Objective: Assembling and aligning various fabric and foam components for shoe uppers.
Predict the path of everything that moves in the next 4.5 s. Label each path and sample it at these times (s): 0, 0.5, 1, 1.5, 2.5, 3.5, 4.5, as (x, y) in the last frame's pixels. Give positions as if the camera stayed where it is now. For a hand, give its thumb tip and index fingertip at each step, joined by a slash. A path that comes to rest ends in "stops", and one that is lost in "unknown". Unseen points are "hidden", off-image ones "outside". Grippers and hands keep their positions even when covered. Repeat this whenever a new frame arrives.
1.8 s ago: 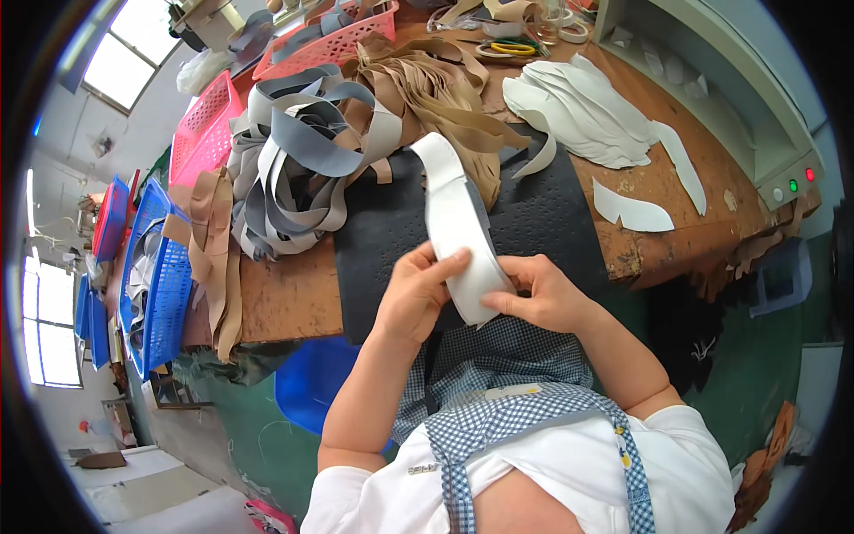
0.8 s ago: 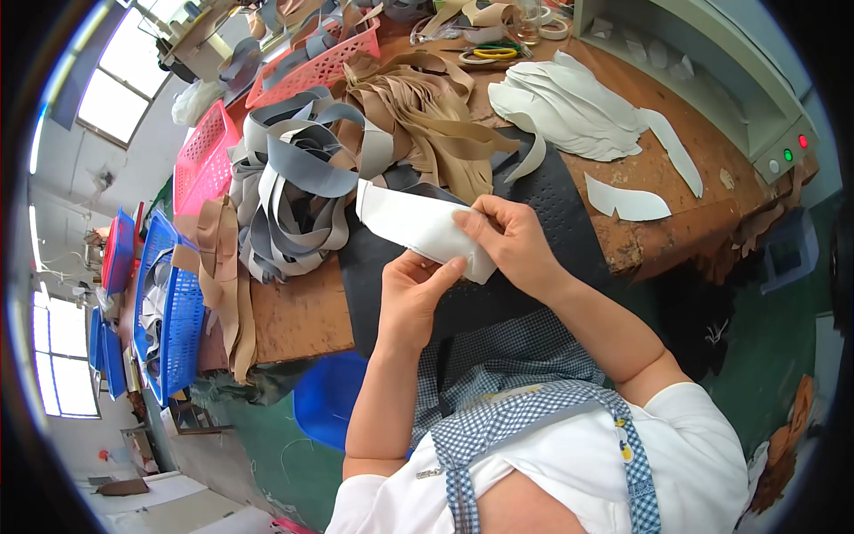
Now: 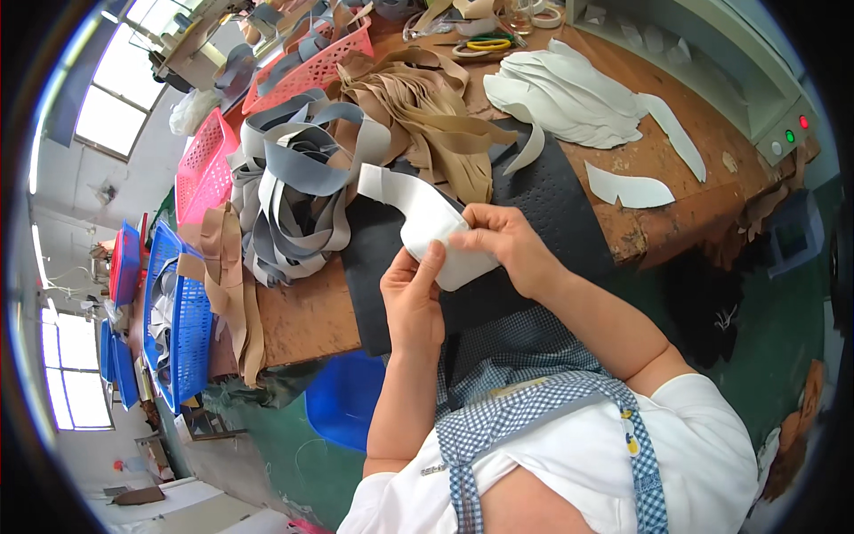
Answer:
grey and white fabric loop: (427, 223) (433, 266) (405, 286) (377, 262) (410, 252) (410, 264) (410, 264)
tan fabric strip: hidden hidden hidden hidden hidden (227, 340) (310, 309)
left hand: (432, 243)/(435, 234) (420, 256)/(417, 244) (397, 310)/(409, 297) (322, 311)/(281, 265) (483, 302)/(470, 270) (200, 338)/(199, 319) (313, 362)/(316, 352)
right hand: (455, 233)/(458, 244) (455, 262)/(456, 263) (574, 262)/(496, 340) (456, 206)/(450, 212) (445, 199)/(434, 181) (358, 309)/(347, 312) (310, 199)/(290, 197)

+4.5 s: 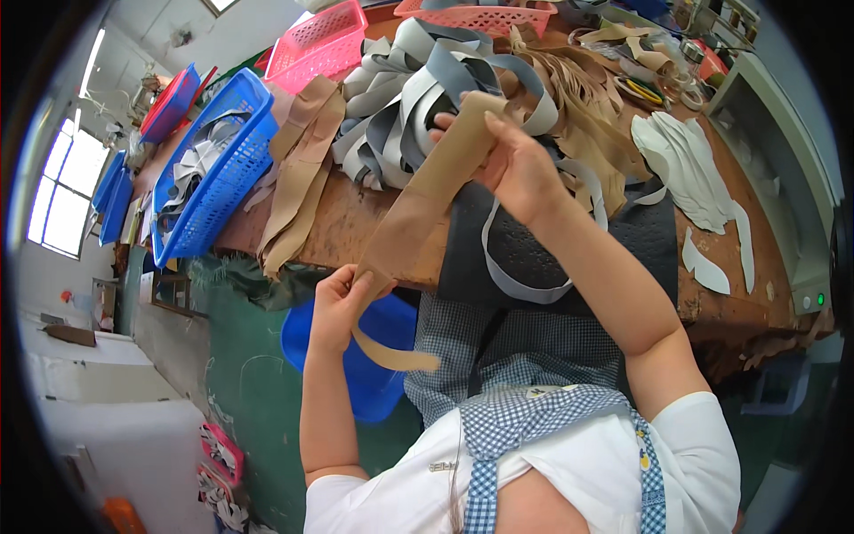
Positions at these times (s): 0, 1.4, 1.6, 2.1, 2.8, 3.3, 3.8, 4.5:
tan fabric strip: (411, 220) (705, 291) (691, 303) (663, 291) (655, 293) (651, 289) (648, 300) (651, 298)
bundle of tan fabric strips: (580, 113) (580, 113) (580, 113) (540, 108) (734, 48) outside (70, 127) (191, 140)
left hand: (371, 278)/(375, 269) (523, 160)/(534, 145) (525, 43)/(512, 49) (531, 42)/(509, 45) outside unknown
right hand: (489, 117)/(458, 103) (719, 232)/(690, 227) (707, 270)/(673, 274) (660, 283)/(629, 289) (658, 273)/(631, 276) (663, 264)/(637, 268) (661, 261)/(640, 266) (663, 263)/(649, 255)

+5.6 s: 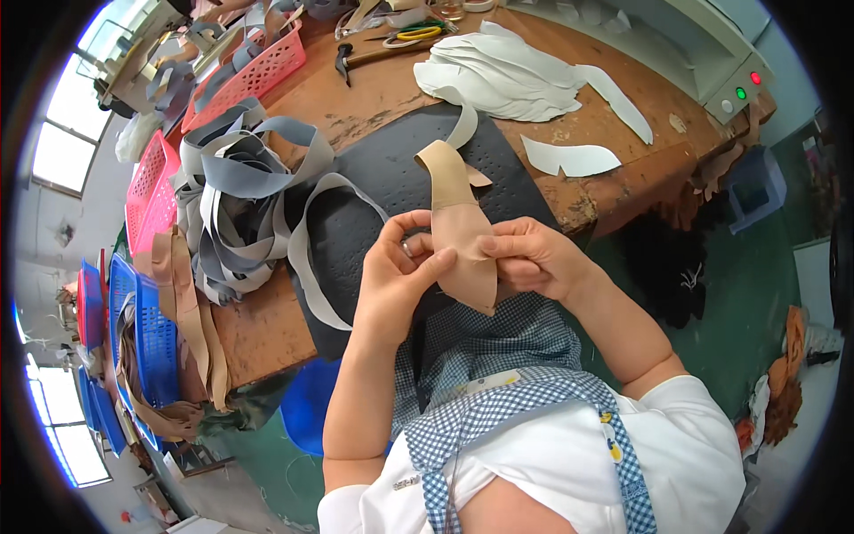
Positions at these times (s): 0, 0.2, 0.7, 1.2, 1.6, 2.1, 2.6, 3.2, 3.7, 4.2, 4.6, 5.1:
grey and white fabric loop: (327, 247) (327, 247) (349, 243) (332, 232) (403, 265) (393, 265) (398, 269) (397, 260) (394, 267) (389, 256) (388, 261) (392, 272)
tan fabric strip: (460, 234) (488, 243) (469, 289) (432, 281) (373, 260) (379, 250) (374, 253) (372, 251) (377, 262) (371, 254) (367, 273) (368, 248)
left hand: (449, 257)/(431, 219) (386, 314)/(360, 259) (369, 296)/(362, 283) (324, 271)/(320, 249) (373, 321)/(366, 307) (376, 312)/(351, 284) (378, 310)/(368, 285) (375, 308)/(370, 294) (373, 318)/(369, 312) (384, 312)/(379, 300) (381, 316)/(379, 305) (384, 321)/(379, 306)
right hand: (488, 239)/(476, 255) (520, 252)/(506, 275) (524, 301)/(497, 310) (438, 301)/(426, 290) (393, 272)/(371, 259) (407, 284)/(394, 271) (409, 275)/(396, 269) (403, 285)/(396, 260) (400, 277)/(379, 253) (382, 276)/(379, 258) (380, 269)/(374, 252) (384, 256)/(378, 239)

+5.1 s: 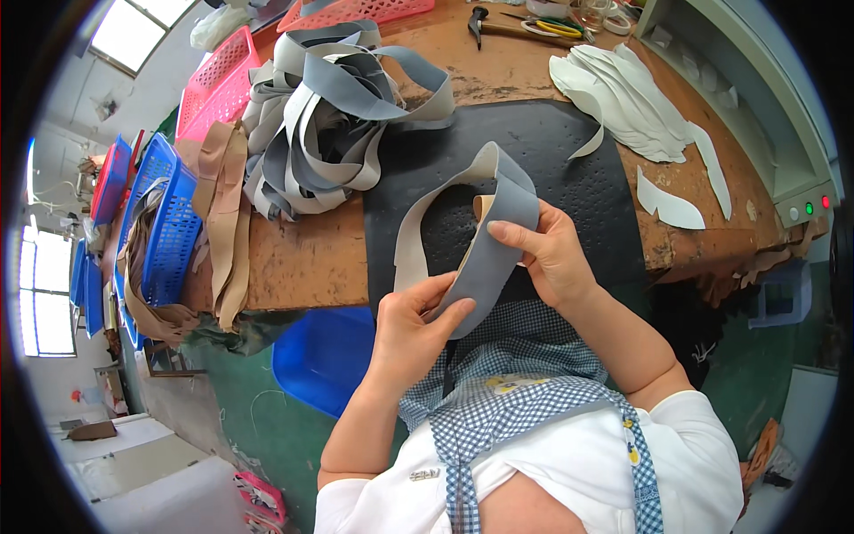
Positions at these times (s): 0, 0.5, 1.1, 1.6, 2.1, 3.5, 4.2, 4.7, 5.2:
grey and white fabric loop: (491, 247) (484, 254) (487, 253) (408, 121) (454, 203) (457, 215) (457, 214) (455, 215) (473, 236)
tan fabric strip: (480, 214) (472, 214) (474, 209) (471, 189) (515, 175) (504, 180) (507, 181) (497, 183) (508, 184)
left hand: (471, 294)/(467, 277) (474, 291)/(472, 279) (475, 299)/(472, 280) (440, 252)/(439, 238) (476, 246)/(481, 220) (447, 270)/(453, 247) unknown
right hand: (497, 228)/(491, 208) (498, 211)/(482, 202) (499, 211)/(493, 201) (545, 80)/(539, 61) (507, 269)/(494, 207) (499, 276)/(502, 249) (495, 275)/(500, 249) (497, 274)/(500, 249) (510, 277)/(511, 254)

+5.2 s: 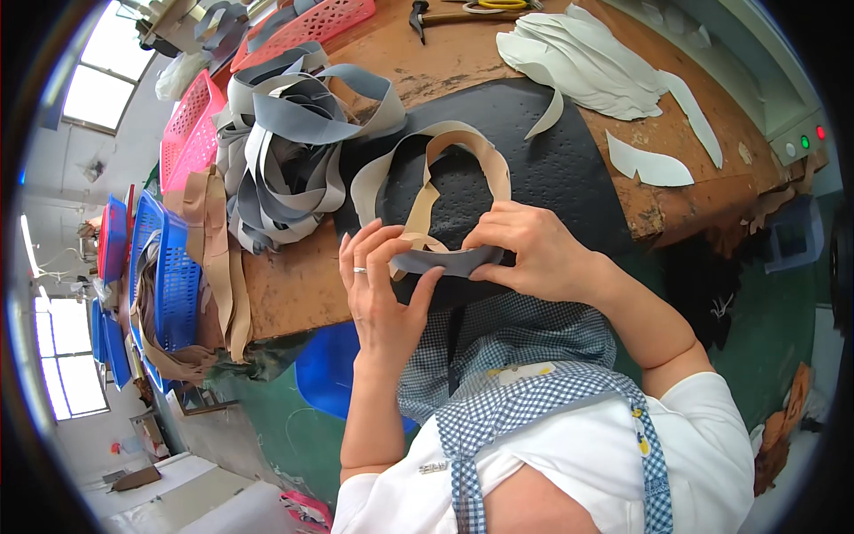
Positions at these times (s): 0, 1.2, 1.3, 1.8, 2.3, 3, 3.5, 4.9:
grey and white fabric loop: (434, 240) (388, 183) (332, 132) (418, 26) (353, 5) (435, 141) (435, 141) (499, 235)
tan fabric strip: (460, 180) (464, 241) (454, 235) (437, 195) (499, 268) (536, 214) (548, 240) (488, 203)
left hand: (432, 271)/(413, 247) (307, 179)/(326, 175) (247, 138)/(269, 128) outside outside (526, 243)/(520, 224) (467, 262)/(454, 225) (461, 277)/(453, 249)
right hand: (481, 274)/(476, 251) (502, 253)/(491, 248) (516, 269)/(504, 265) (490, 214)/(502, 180) (538, 306)/(527, 319) (580, 163)/(545, 177) (573, 253)/(535, 281) (502, 262)/(481, 241)

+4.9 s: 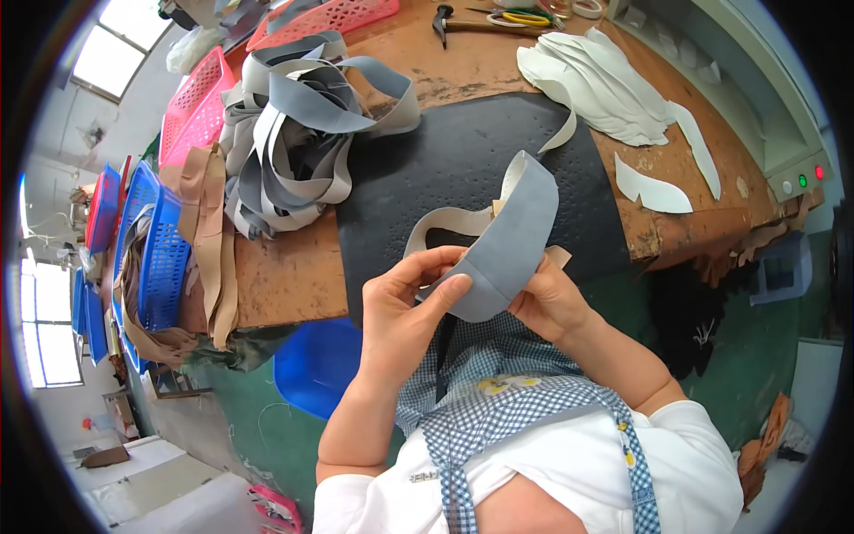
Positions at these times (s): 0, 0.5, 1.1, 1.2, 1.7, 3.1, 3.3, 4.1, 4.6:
grey and white fabric loop: (504, 243) (503, 239) (499, 241) (500, 237) (499, 236) (482, 259) (481, 261) (480, 265) (402, 147)
tan fabric strip: (498, 210) (488, 215) (496, 214) (492, 217) (483, 213) (474, 224) (470, 226) (469, 224) (446, 242)
left hand: (467, 281)/(459, 252) (463, 278)/(458, 260) (469, 295)/(463, 280) (477, 295)/(469, 277) (470, 290)/(462, 277) (466, 309)/(464, 277) (467, 308)/(466, 277) (472, 295)/(472, 285) (424, 282)/(421, 270)
right hand: (505, 269)/(485, 247) (500, 271)/(483, 248) (512, 248)/(498, 226) (505, 250)/(496, 228) (488, 249)/(486, 231) (495, 224)/(481, 216) (487, 232)/(476, 223) (485, 229)/(477, 221) (504, 71)/(468, 84)

